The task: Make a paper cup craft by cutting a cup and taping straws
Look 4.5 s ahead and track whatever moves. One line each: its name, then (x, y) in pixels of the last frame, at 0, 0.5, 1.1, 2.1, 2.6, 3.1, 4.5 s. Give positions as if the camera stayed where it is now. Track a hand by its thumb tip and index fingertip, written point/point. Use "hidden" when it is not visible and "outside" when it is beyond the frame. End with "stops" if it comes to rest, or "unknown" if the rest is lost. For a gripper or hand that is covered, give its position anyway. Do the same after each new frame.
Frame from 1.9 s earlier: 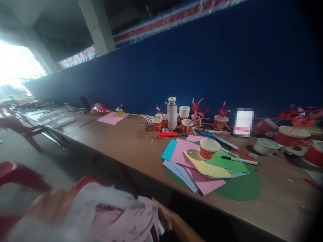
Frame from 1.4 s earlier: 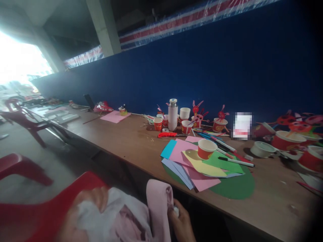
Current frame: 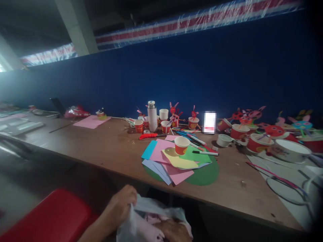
translucent white plastic bag: (146, 216) (160, 210) (155, 216) hidden hidden (124, 139) (124, 139)
pink cloth: (154, 227) (154, 223) (155, 217) hidden hidden (123, 140) (123, 140)
white glue stick: hidden hidden (191, 218) (157, 209) (188, 194) (211, 137) (180, 130)
left hand: (131, 202)/(136, 209) (152, 194)/(154, 201) (141, 194)/(140, 199) unknown

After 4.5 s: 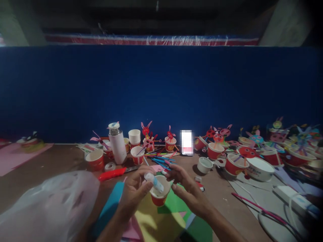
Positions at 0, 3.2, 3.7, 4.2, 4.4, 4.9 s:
white glue stick: (155, 183) (166, 203) (166, 200) stops
left hand: (152, 182)/(154, 176) (164, 203)/(166, 197) (163, 199)/(164, 197) (162, 195)/(162, 192) stops

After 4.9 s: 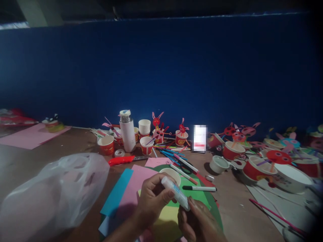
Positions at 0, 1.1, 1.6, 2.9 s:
white glue stick: (176, 193) (203, 178) (205, 179) (200, 187)
empty red paper cup: (172, 177) (172, 177) (168, 180) (129, 161)
left hand: (174, 192)/(174, 188) (176, 197)/(168, 161) (170, 188)/(166, 158) (152, 166)/(151, 157)
right hand: (187, 198)/(181, 222) (211, 182)/(205, 178) (214, 176)/(208, 173) (206, 177)/(199, 181)

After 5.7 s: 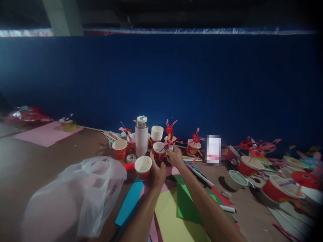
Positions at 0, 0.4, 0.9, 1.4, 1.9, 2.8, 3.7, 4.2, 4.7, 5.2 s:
white glue stick: hidden (174, 150) (179, 155) (177, 154) (178, 154) hidden (177, 155) stops
red paper cup with pink straw figure: (159, 151) (163, 153) (169, 156) (172, 158) stops
left hand: (162, 163)/(152, 151) (162, 161)/(158, 152) (165, 160)/(162, 156) unknown

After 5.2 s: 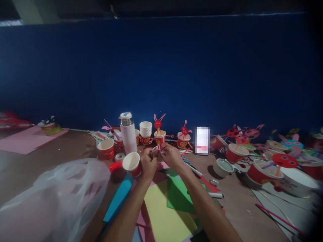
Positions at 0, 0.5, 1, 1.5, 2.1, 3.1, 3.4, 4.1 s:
white glue stick: (165, 149) (165, 148) (171, 146) (170, 147) (169, 150) (168, 152) (168, 151) (169, 149)
left hand: (155, 152)/(154, 152) (154, 150)/(152, 149) (152, 149)/(151, 150) (159, 153)/(154, 145) (158, 154)/(158, 151) (156, 153)/(156, 151) (155, 153)/(154, 145) (168, 164)/(173, 164)
right hand: (161, 152)/(159, 149) (161, 150)/(160, 147) (167, 147)/(164, 142) (167, 148)/(165, 144) (165, 151)/(164, 151) (167, 154)/(162, 152) (166, 153)/(163, 152) (169, 151)/(168, 147)

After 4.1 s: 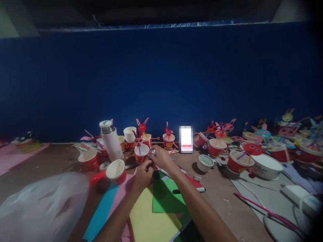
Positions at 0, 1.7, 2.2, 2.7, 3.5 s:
white glue stick: (152, 153) (153, 169) (155, 168) (155, 170) (155, 168)
right hand: (152, 155)/(151, 150) (156, 172)/(154, 172) (157, 172)/(155, 172) (158, 175)/(157, 171) (158, 172)/(157, 170)

